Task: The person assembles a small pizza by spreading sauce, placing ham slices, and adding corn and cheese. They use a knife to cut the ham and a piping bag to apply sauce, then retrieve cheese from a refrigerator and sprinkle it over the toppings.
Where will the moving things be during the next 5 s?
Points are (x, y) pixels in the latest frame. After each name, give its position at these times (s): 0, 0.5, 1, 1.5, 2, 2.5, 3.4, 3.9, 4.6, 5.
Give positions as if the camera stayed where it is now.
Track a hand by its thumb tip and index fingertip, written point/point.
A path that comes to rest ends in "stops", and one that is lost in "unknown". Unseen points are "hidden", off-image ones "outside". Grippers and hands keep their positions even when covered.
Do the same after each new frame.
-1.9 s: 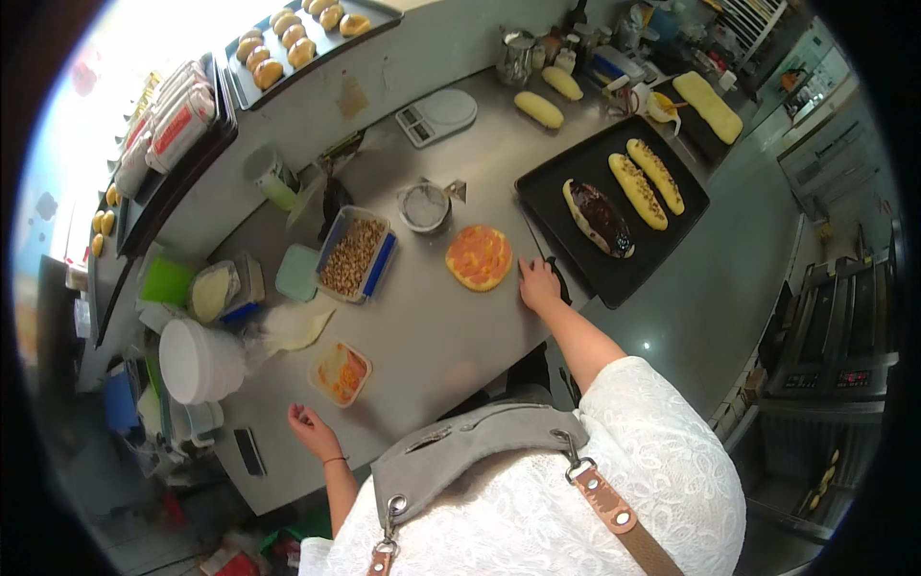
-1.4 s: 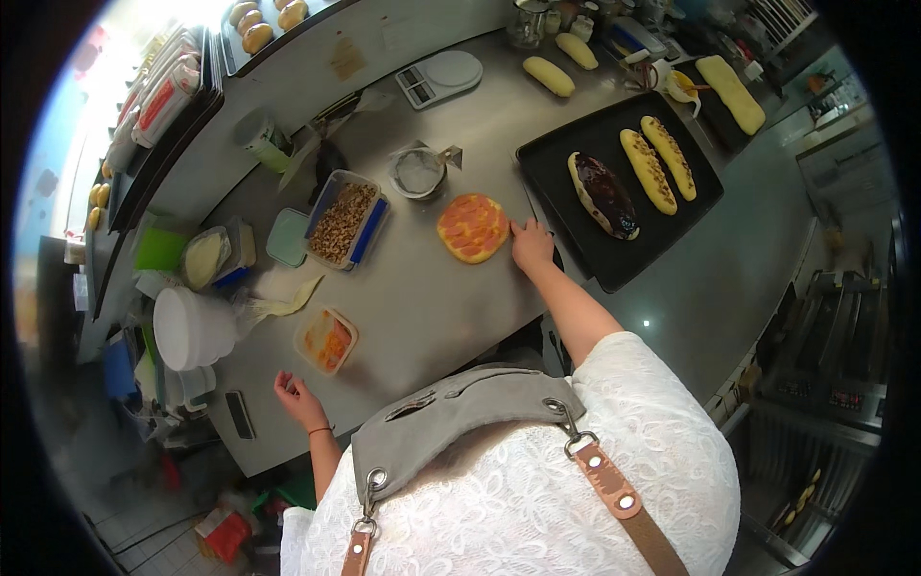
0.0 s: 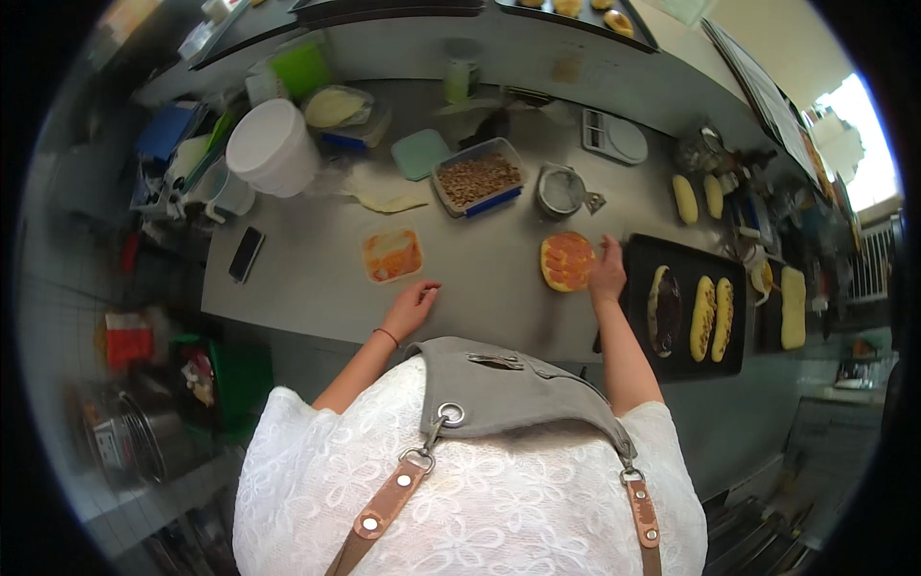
piping bag of white sauce: (377, 196) (372, 206) (372, 184) (524, 253) (627, 309) (610, 257) (619, 264) (629, 272) (615, 258) (599, 263)
left hand: (433, 291)/(435, 284) (365, 199)/(356, 206) (379, 196)/(382, 200) (542, 289)/(547, 267) (626, 333)/(639, 322) (627, 304)/(630, 297) (632, 320)/(638, 315) (636, 333)/(645, 328) (630, 312)/(639, 302) (622, 319)/(635, 307)
right hand: (600, 251)/(604, 239) (532, 290)/(527, 273) (487, 293)/(484, 267) (512, 297)/(507, 282) (595, 266)/(576, 273) (589, 228)/(578, 249) (590, 248)/(581, 270) (595, 261)/(587, 283) (594, 241)/(586, 261) (582, 242)/(574, 261)

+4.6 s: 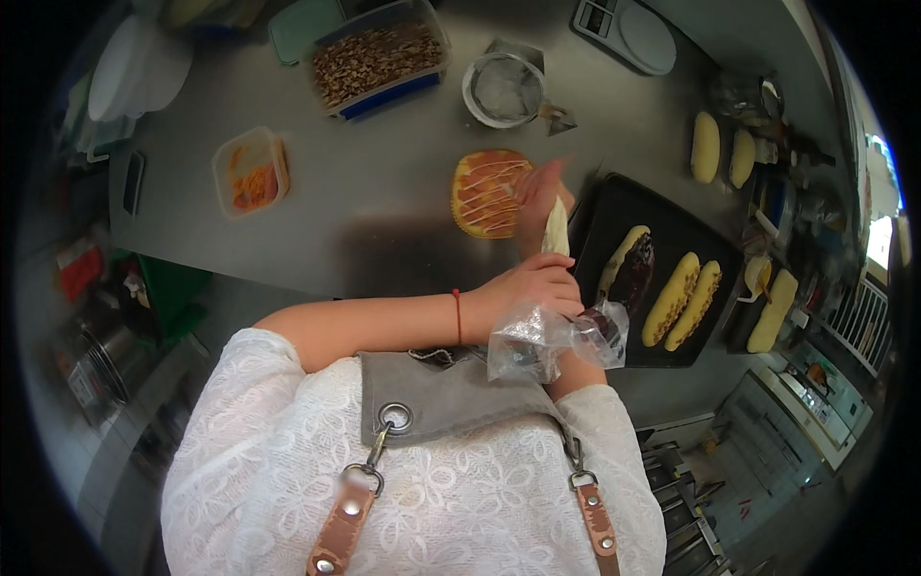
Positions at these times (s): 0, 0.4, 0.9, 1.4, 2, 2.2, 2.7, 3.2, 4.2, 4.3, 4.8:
piping bag of white sauce: (554, 248) (519, 252) (472, 286) (322, 150) (297, 141) stops
steel refrigerator door: hidden hidden hidden hidden hidden (388, 249) (329, 306) (266, 315) (257, 319) stops
left hand: (555, 327)/(574, 318) (538, 336)/(564, 325) (506, 354)/(530, 340) (301, 266)/(315, 242) (405, 295)/(405, 279) (454, 303)/(451, 278) (386, 414)/(376, 394) (265, 428)/(261, 424) (366, 437)/(361, 428) stops
right hand: (543, 182)/(521, 209) (520, 179)/(502, 205) (469, 224)/(476, 227) (344, 193)/(366, 183) (448, 350)/(442, 339) (500, 349)/(493, 335) (450, 335)/(446, 330) (375, 298)/(375, 292) (432, 414)/(426, 400) (434, 412)/(432, 401) (401, 385)/(402, 382)

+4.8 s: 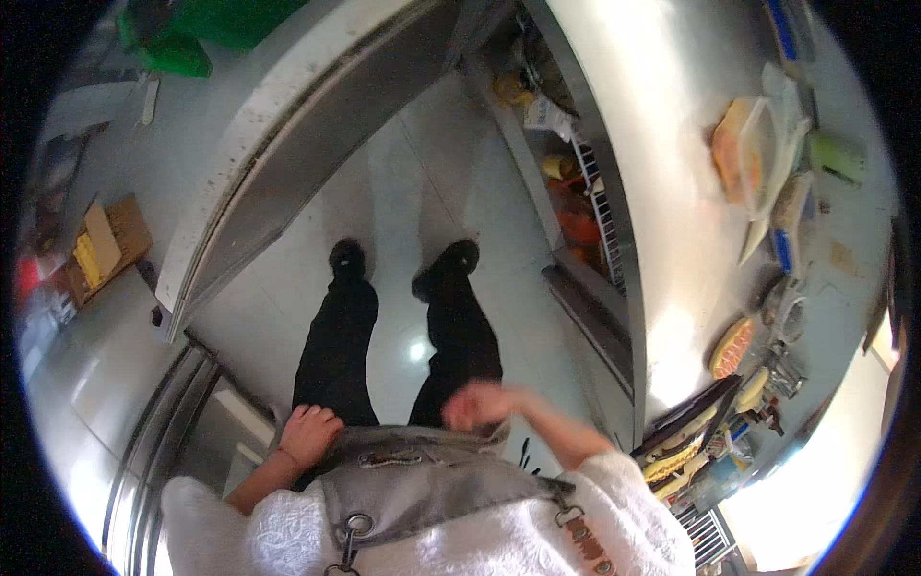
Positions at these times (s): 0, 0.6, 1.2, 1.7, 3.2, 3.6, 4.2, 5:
yellow can of corn: (558, 167) (564, 167) (569, 167) (533, 225) (716, 282) stops
left hand: (338, 441)/(338, 431) (373, 437)/(369, 430) (483, 141)/(490, 134) (515, 74)/(522, 68) unknown
right hand: (460, 406)/(458, 401) (526, 207)/(538, 190) (564, 181)/(575, 174) (552, 258)/(564, 255) (663, 22)/(665, 23) (662, 15)/(664, 17) (702, 57)/(697, 48) (603, 169)/(604, 160)

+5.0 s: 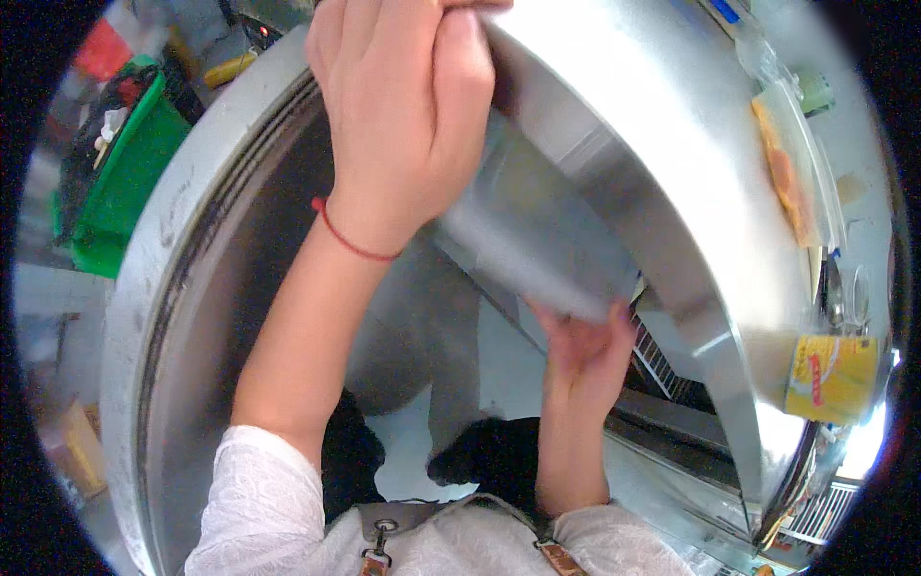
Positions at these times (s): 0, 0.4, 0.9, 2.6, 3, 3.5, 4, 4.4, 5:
small clear tub of ham slices: (790, 166) (790, 166) (790, 166) (790, 166) (790, 166) (780, 155) (772, 174) (746, 199) (797, 149)
steel refrigerator door: (223, 274) (223, 274) (261, 313) hidden hidden hidden hidden hidden hidden
large clear box of shredded cheese: (540, 223) (464, 425) outside outside outside outside outside outside outside
clear lid with blue clip: (540, 209) (469, 413) outside outside outside outside outside outside outside
mint green square lid: hidden hidden (792, 94) (792, 94) (759, 123) (824, 90) (781, 151) (749, 184) (820, 125)
left hand: (436, 20)/outside (121, 381)/(71, 268) (223, 552)/(210, 538) outside (836, 126)/(756, 94) (783, 121)/(723, 126) (746, 108)/(699, 112) (706, 157)/(679, 115) outside
right hand: (614, 308)/(607, 288) (589, 519)/(581, 494) outside (809, 138)/(808, 136) (725, 105)/(732, 115) (825, 96)/(823, 102) (806, 178)/(800, 184) (774, 208)/(767, 217) unknown

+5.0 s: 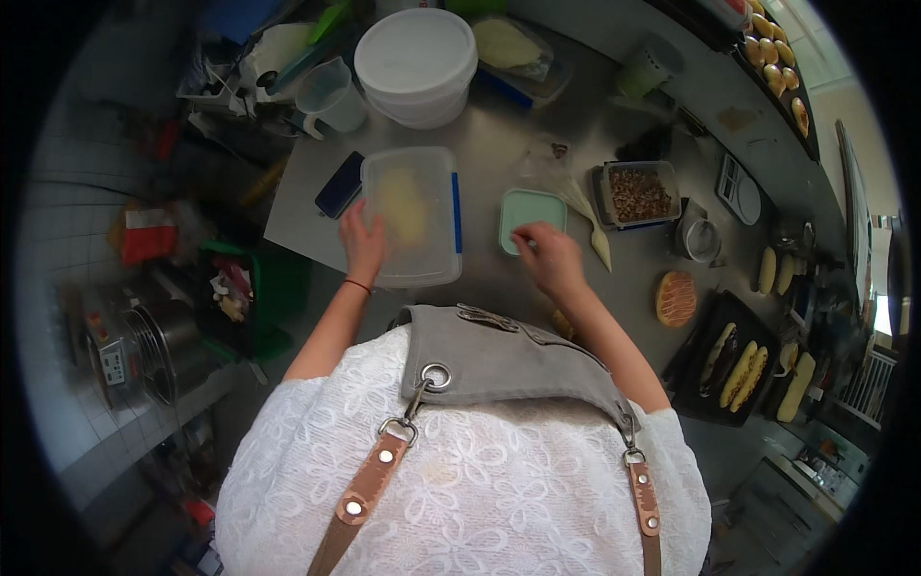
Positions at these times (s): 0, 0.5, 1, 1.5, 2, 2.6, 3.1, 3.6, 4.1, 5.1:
yellow can of corn: (563, 324) (563, 324) (563, 324) (563, 324) (563, 324) (563, 324) (563, 324) (563, 324) (563, 324) (652, 353)
large clear box of shredded cheese: (410, 219) (437, 232) (446, 237) (440, 236) (433, 237) (447, 233) (473, 218) (440, 226) stops
clear lid with blue clip: (410, 215) (439, 227) (447, 232) (443, 228) (186, 386) (296, 276) (447, 241) (444, 233) stops
left hand: (382, 217)/(367, 201) (392, 224)/(388, 219) (399, 230)/(401, 220) (397, 240)/(394, 223) (192, 399)/(180, 390) (307, 310)/(306, 285) (445, 284)/(449, 269) (369, 257)/(373, 251) (535, 310)/(552, 290) (634, 342)/(657, 331)
right hand: (518, 240)/(520, 229) (482, 243)/(481, 249) (485, 268)/(497, 251) (479, 261)/(492, 245) (422, 305)/(421, 296) (487, 266)/(497, 269) (518, 267)/(529, 275) (471, 275)/(480, 280) (588, 377)/(603, 362) (628, 305)/(616, 306)

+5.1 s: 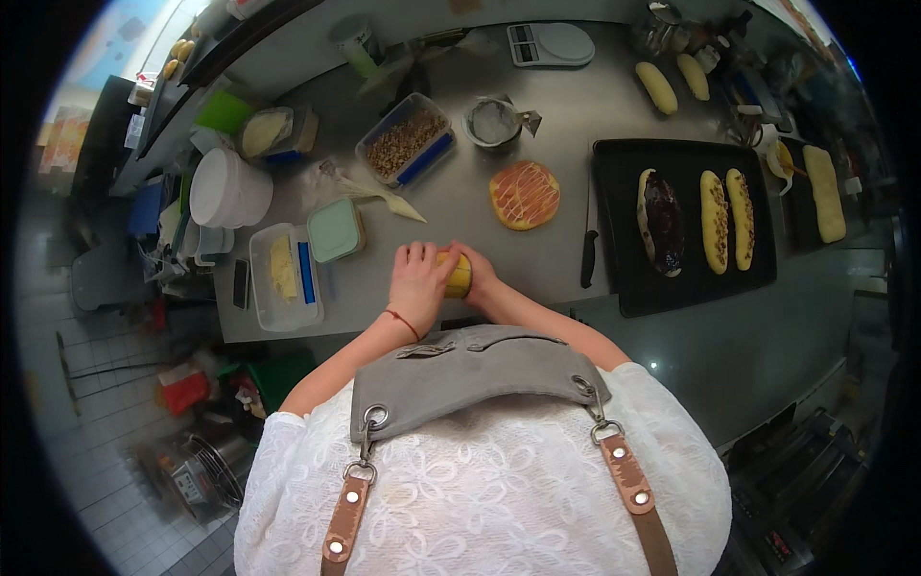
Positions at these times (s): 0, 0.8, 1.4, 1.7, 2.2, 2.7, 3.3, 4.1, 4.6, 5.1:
yellow can of corn: (453, 274) (438, 268) (393, 247) stops
handful of corn kernels: hidden (483, 244) (468, 266) hidden hidden hidden (483, 252) (492, 234) (510, 217) (527, 206)
left hand: (436, 274)/(455, 248) (461, 285)/(429, 250) (422, 276)/(393, 264) (442, 243)/(458, 245) (493, 236)/(501, 244) (490, 245)/(498, 254) (493, 229)/(502, 233) (493, 222)/(501, 218) (498, 209)/(512, 209) (511, 204)/(524, 201)
right hand: (454, 240)/(439, 250) (490, 219)/(478, 225) (462, 250)/(459, 251) (431, 269)/(424, 254) (482, 269)/(476, 254) (473, 270)/(472, 254) (488, 247)/(484, 239) (536, 184)/(531, 173) (515, 222)/(511, 197) (527, 207)/(525, 198)

